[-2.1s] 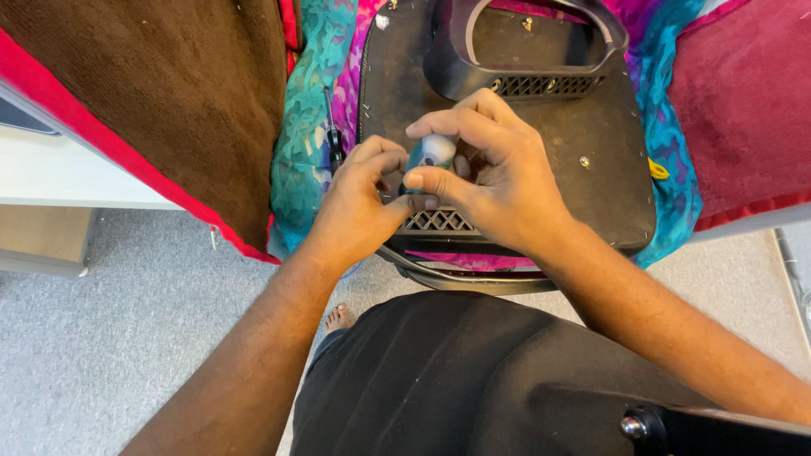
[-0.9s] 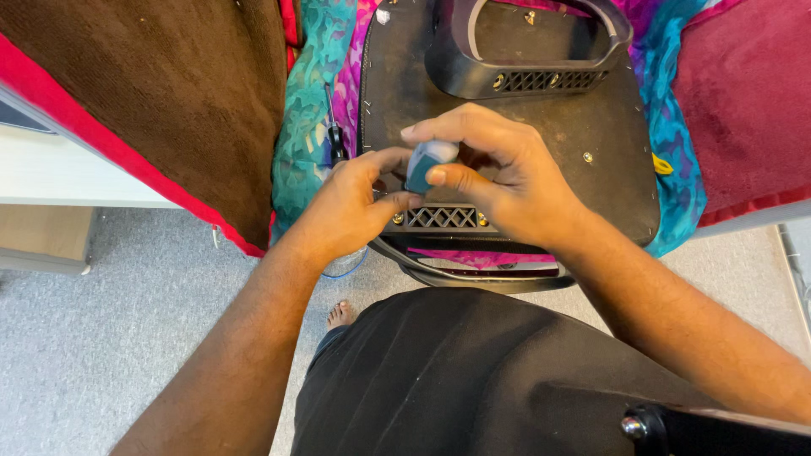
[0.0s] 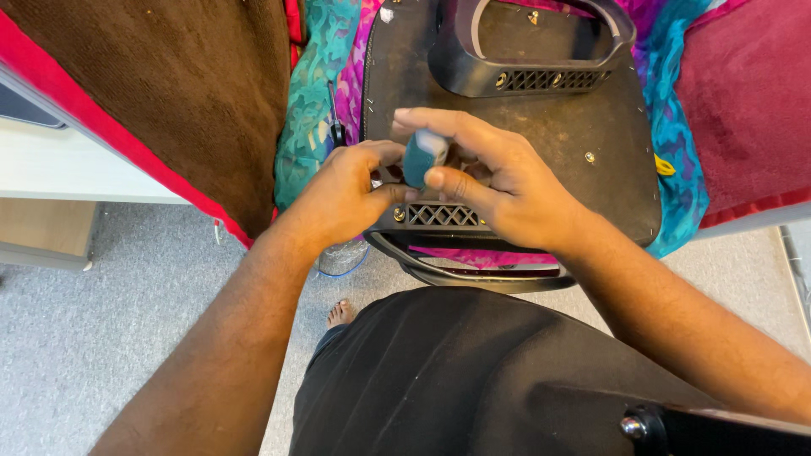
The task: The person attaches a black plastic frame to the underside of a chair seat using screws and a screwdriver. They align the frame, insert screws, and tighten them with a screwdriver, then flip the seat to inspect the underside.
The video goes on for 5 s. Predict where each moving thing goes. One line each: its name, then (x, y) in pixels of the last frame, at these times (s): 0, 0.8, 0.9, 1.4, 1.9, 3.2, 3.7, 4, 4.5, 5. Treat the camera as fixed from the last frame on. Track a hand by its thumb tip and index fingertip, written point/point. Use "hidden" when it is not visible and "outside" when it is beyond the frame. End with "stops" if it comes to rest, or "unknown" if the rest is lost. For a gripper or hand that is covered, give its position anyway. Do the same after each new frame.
teal-handled screwdriver: (421, 162) (494, 139) (517, 141) (569, 168) (568, 165) (546, 157) (554, 166) (554, 179) (562, 169) (561, 167)
left hand: (416, 199)/(420, 173) (446, 176)/(454, 148) (457, 171)/(465, 147) (485, 221)/(488, 203) (482, 217)/(486, 194) (540, 194)/(540, 164) (539, 198)/(544, 166) (529, 208)/(550, 187) (544, 207)/(548, 183) (541, 206)/(547, 181)
right hand: (427, 176)/(414, 123) (514, 133)/(524, 76) (539, 131)/(556, 83) (587, 161)/(610, 117) (581, 162)/(610, 116) (564, 166)/(564, 119) (552, 173)/(570, 128) (554, 187)/(566, 138) (560, 169)/(577, 131) (571, 168)/(587, 119)

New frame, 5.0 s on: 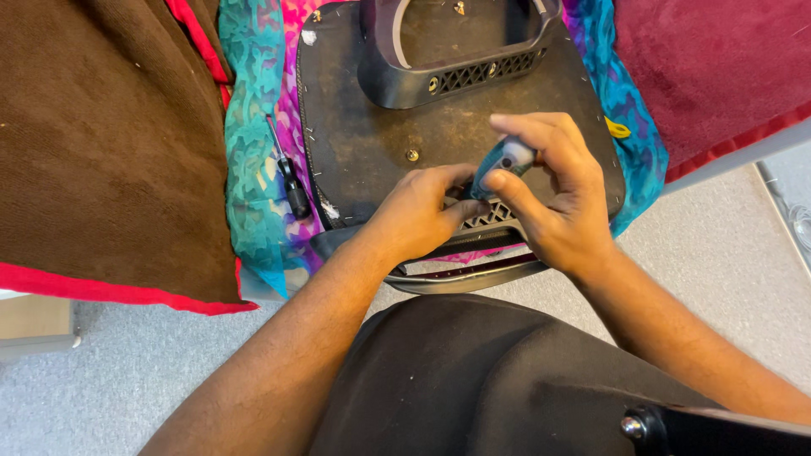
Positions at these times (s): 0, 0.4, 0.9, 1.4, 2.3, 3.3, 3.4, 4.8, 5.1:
left hand: (485, 211)/(487, 181) (480, 211)/(485, 189) (484, 209)/(491, 182) (480, 205)/(487, 182) (483, 204)/(487, 169) stops
right hand: (495, 176)/(499, 122) (473, 184)/(494, 133) (472, 192)/(492, 139) (498, 180)/(503, 125) (490, 180)/(500, 130) (485, 175)/(499, 132) (472, 170)/(493, 128) (478, 172)/(497, 127) (489, 167)/(501, 123)

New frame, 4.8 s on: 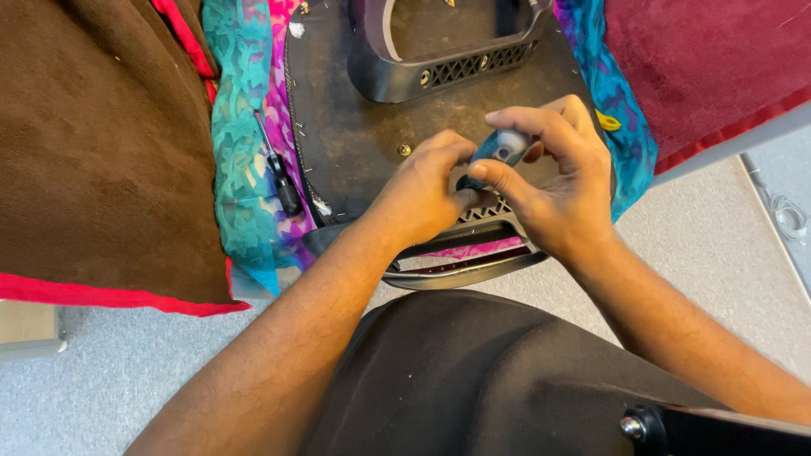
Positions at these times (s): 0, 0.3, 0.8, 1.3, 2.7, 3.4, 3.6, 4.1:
teal-handled screwdriver: (490, 155) (496, 156) (499, 159) (500, 158) (502, 167) (487, 163) stops
left hand: (491, 198)/(486, 158) (487, 196)/(487, 163) (480, 198)/(488, 162) (481, 208)/(481, 167) (482, 207)/(490, 169) (471, 193)/(481, 160) (474, 202)/(488, 162) (475, 199)/(484, 161)
right hand: (476, 167)/(494, 121) (487, 162)/(499, 116) (492, 165)/(509, 114) (493, 169)/(510, 121) (481, 179)/(510, 126) (491, 171)/(501, 119) (474, 175)/(502, 126) (480, 178)/(498, 124)

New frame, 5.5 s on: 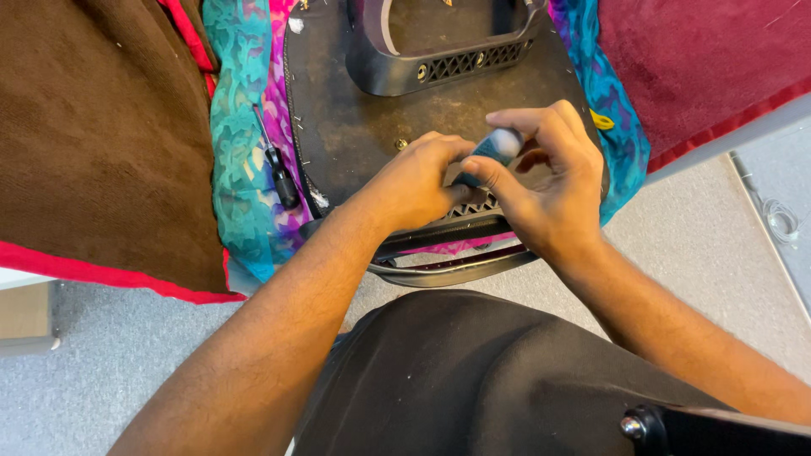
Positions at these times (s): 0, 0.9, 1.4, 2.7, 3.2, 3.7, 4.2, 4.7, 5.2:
teal-handled screwdriver: (485, 155) (515, 184) (513, 191) (516, 182) (490, 177) (492, 184) (493, 165) (497, 184) (516, 171)
left hand: (472, 199)/(486, 159) (377, 252)/(359, 195) (354, 229)/(317, 209) (416, 250)/(409, 207) (417, 254)/(410, 208) (472, 221)/(467, 176) (479, 203)/(489, 176) (495, 206)/(497, 179) (486, 214)/(484, 193)
right hand: (468, 164)/(496, 120) (509, 193)/(527, 162) (523, 212)/(500, 185) (514, 203)/(512, 155) (487, 174)/(505, 140) (494, 192)/(508, 152) (491, 159)/(514, 136) (516, 108)/(515, 161) (502, 114)/(510, 159)

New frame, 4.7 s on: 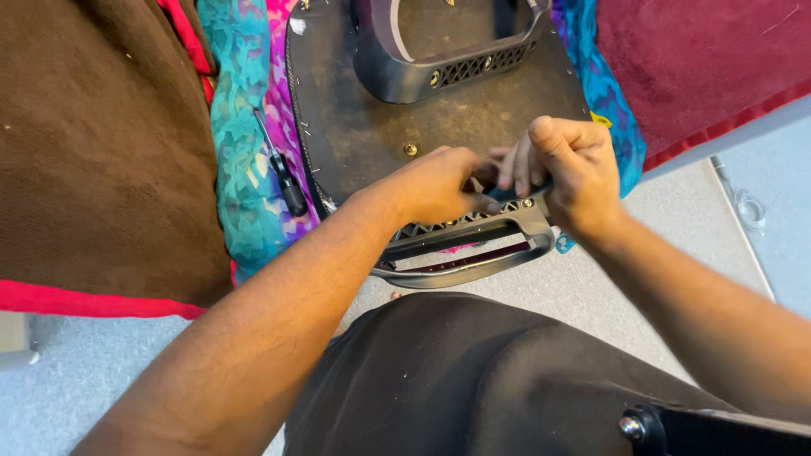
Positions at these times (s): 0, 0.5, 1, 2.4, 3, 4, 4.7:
teal-handled screwdriver: (503, 193) (520, 179) (604, 165) (581, 159) (592, 159) (593, 171) (590, 172)
left hand: (499, 214)/(498, 185) (488, 220)/(484, 199) (456, 246)/(472, 202) (497, 224)/(503, 183) stops
right hand: (531, 122)/(524, 171) (514, 127)/(518, 169) (718, 88)/(665, 152) (598, 161)/(608, 132) (607, 154)/(626, 107) (603, 147)/(623, 127) (604, 158)/(624, 126)

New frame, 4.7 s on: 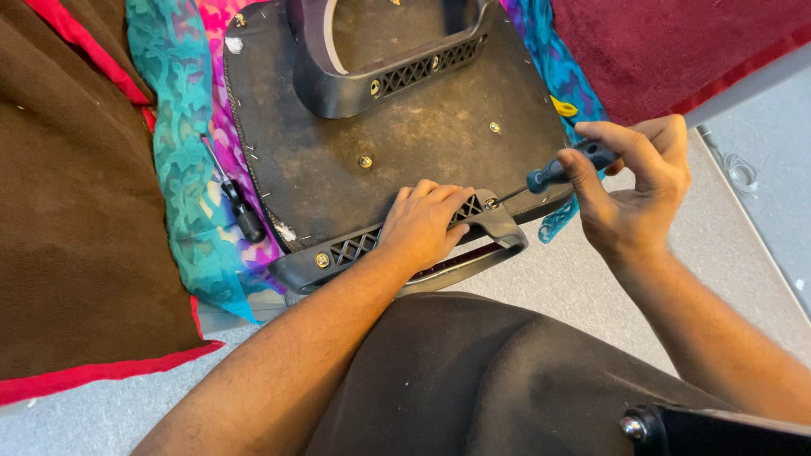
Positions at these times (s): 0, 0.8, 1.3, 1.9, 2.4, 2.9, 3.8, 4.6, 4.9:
teal-handled screwdriver: (554, 172) (546, 171) (550, 171) (547, 166) (548, 163) (572, 152) (600, 173) (572, 149) (595, 185)
left hand: (466, 230)/(470, 189) (466, 230)/(470, 188) (466, 230)/(470, 189) (467, 230)/(471, 189) (466, 230)/(469, 188) (569, 122)/(599, 92) (643, 180)/(618, 186) (610, 163)/(582, 162) (629, 207)/(614, 187)
right hand: (567, 156)/(585, 118) (560, 157)/(571, 122) (575, 162)/(584, 118) (552, 154)/(565, 105) (566, 158)/(577, 114) (550, 168)/(578, 117) (483, 255)/(500, 228) (486, 253)/(499, 218) (628, 199)/(614, 164)

